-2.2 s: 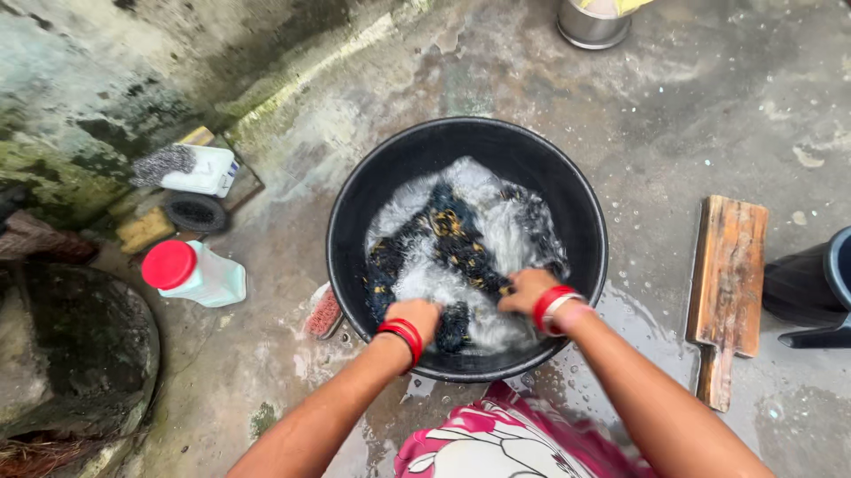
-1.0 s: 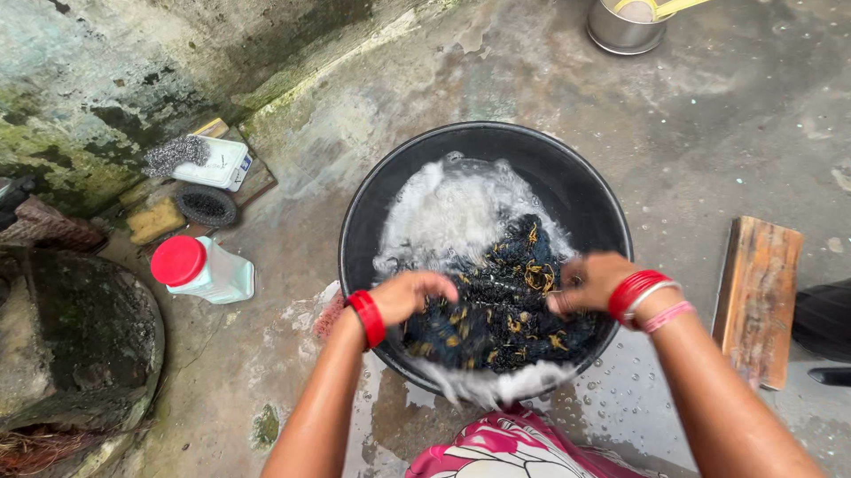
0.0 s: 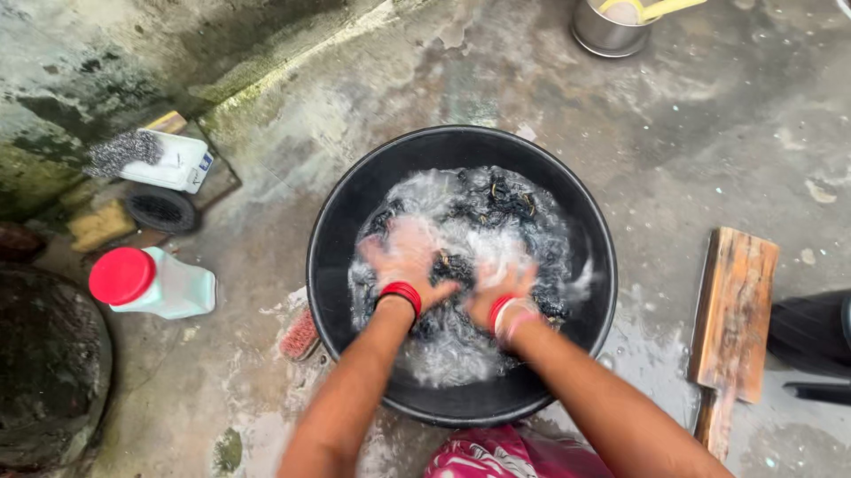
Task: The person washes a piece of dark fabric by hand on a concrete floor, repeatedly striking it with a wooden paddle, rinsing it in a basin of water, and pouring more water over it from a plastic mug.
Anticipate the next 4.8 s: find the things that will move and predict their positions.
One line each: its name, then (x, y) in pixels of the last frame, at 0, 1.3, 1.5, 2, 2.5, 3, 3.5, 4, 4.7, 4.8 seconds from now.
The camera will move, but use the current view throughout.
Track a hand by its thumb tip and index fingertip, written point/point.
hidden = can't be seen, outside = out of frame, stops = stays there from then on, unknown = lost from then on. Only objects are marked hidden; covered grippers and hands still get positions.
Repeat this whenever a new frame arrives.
dark fabric with yellow flecks: (472, 252) (493, 302) (484, 280) (492, 243) (500, 295) (661, 303) (626, 182) (483, 286) (480, 298) (474, 310)
left hand: (460, 290)/(431, 236) (462, 317)/(450, 282) (479, 298)/(478, 259) (454, 267)/(446, 229) (453, 256)/(442, 239) (492, 176)/(443, 111) (427, 133)/(428, 113) (437, 326)/(441, 311) (422, 279)/(427, 263) (429, 273)/(428, 253)
right hand: (468, 307)/(476, 262) (501, 312)/(519, 262) (482, 293)/(500, 238) (468, 295)/(486, 242) (521, 286)/(535, 234) (769, 25)/outside outside/(822, 16) (539, 334)/(528, 314) (474, 268)/(477, 234) (466, 276)/(471, 235)

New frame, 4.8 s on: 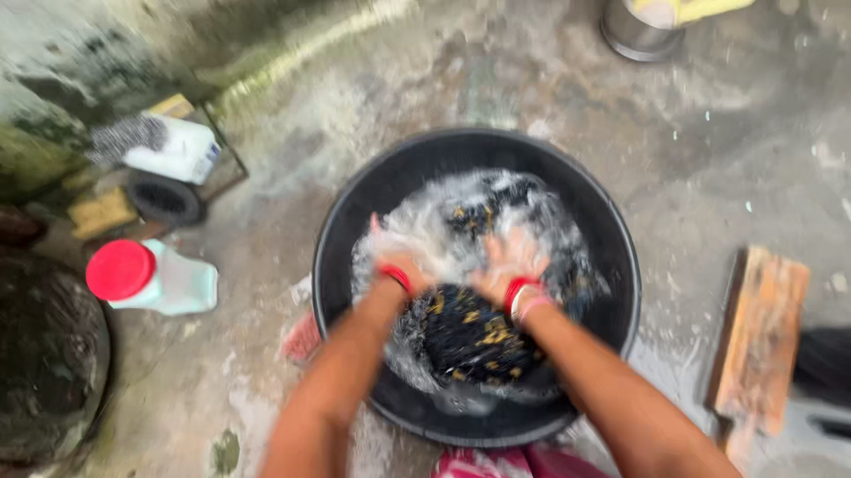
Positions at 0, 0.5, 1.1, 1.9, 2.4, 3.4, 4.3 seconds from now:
dark fabric with yellow flecks: (481, 312) (529, 295) (848, 265) (721, 321) stops
large black plastic basin: (476, 287) (476, 287) (476, 287) (487, 285) (613, 107) (508, 248) (532, 257)
left hand: (438, 271)/(437, 250) (508, 248)/(509, 217) outside (358, 300)/(307, 260) outside (403, 260)/(347, 217) outside
right hand: (476, 277)/(484, 235) (561, 284)/(566, 254) outside (496, 419)/(489, 398) (725, 75)/(702, 56) (530, 378)/(530, 346) outside

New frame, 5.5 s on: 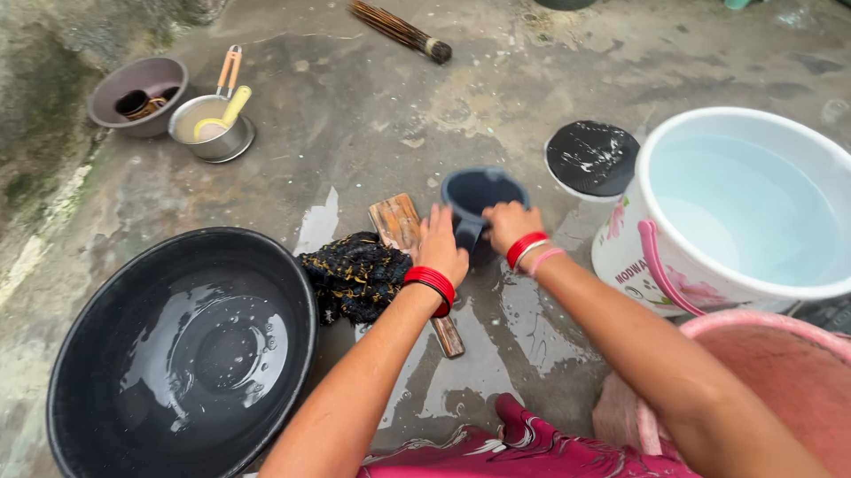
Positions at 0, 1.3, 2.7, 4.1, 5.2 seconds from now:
dark blue-grey plastic mug: (481, 210) (709, 197) (274, 434) (573, 138) (698, 243)
left hand: (461, 248)/(446, 200) (667, 260)/(690, 200) (269, 384)/(256, 364) (420, 266)/(414, 244) (640, 279)/(675, 232)
right hand: (487, 234)/(487, 220) (697, 239)/(685, 221) (293, 402)/(274, 382) (595, 136)/(601, 98) (673, 238)/(669, 220)

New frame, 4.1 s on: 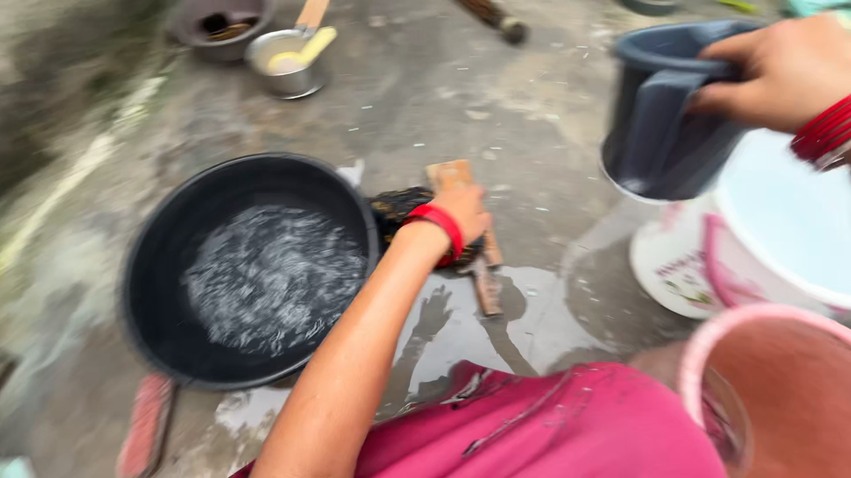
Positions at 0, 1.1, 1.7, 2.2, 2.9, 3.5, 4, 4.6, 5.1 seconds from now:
dark blue-grey plastic mug: (675, 109) (747, 244) (844, 183) (749, 96) (302, 342) (290, 304) (656, 114) (772, 260) (737, 243)
left hand: (486, 217)/(481, 197) (698, 261)/(741, 222) (699, 248)/(754, 204) (547, 166)/(544, 138) (263, 314)/(278, 319) (275, 297)/(282, 302) (456, 178)/(458, 164) (756, 261)/(743, 218) (749, 260)/(742, 218)
right hand: (699, 109)/(710, 74) (724, 236)/(722, 219) (802, 203)/(829, 189) (738, 152)/(740, 130) (320, 294)/(317, 293) (315, 248)/(308, 256) (666, 130)/(669, 94) (754, 231)/(741, 214) (719, 234)/(724, 236)

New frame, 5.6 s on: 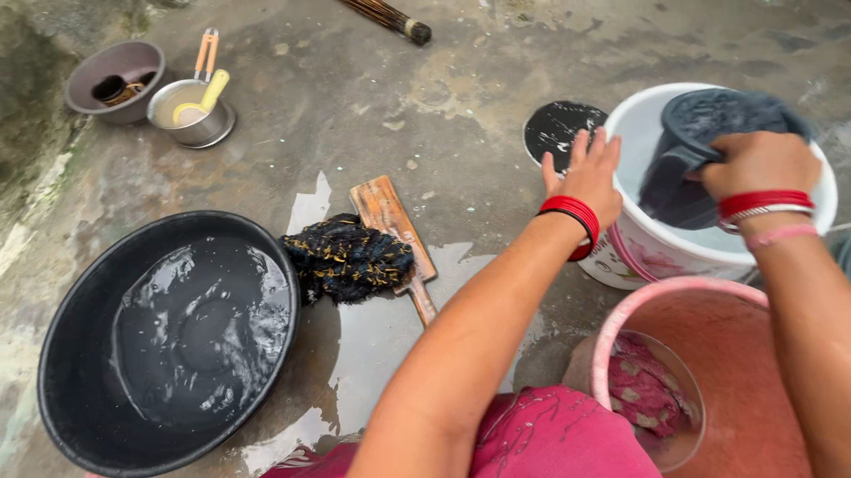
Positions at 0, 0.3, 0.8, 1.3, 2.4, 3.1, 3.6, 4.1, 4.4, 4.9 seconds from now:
dark blue-grey plastic mug: (718, 153) (696, 83) (295, 309) (230, 373) (700, 88) (656, 177) (677, 177) (600, 128) (364, 228) (222, 356)
left hand: (611, 197)/(616, 144) (491, 174)/(489, 131) (247, 295)/(254, 291) (226, 347)/(242, 345) (478, 218)/(487, 192) (637, 236)/(645, 199) (623, 230)/(651, 185) (378, 231)/(374, 201) (286, 250)/(292, 238) (207, 340)/(227, 345)
right hand: (697, 172)/(720, 150) (711, 125)/(708, 122) (317, 292)/(295, 283) (230, 313)/(242, 316) (638, 148)/(637, 125) (618, 204)/(625, 203) (670, 180)/(689, 163) (578, 181)/(579, 155) (395, 234)/(374, 218) (219, 300)/(209, 301)

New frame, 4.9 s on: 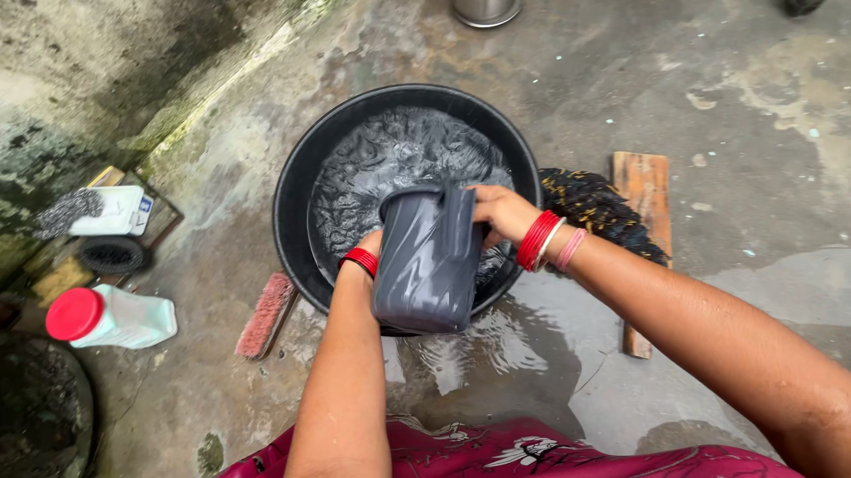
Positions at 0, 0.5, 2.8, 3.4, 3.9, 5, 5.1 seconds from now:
dark fabric with yellow flecks: (598, 212) (598, 212) (424, 206) (415, 230) (428, 224) (425, 253) (426, 239)
dark blue-grey plastic mug: (428, 259) (493, 204) (750, 297) (750, 297) (750, 297) hidden hidden
left hand: (395, 223)/(404, 236) (441, 209)/(449, 207) (394, 204)/(372, 203) (397, 210)/(387, 190) (376, 223)/(342, 210) (414, 232)/(400, 218) (425, 233)/(399, 209)
right hand: (466, 211)/(451, 204) (555, 169)/(542, 160) (452, 160)/(468, 130) (423, 216)/(421, 179) (440, 195)/(454, 167) (430, 213)/(446, 183) (428, 226)/(436, 187)

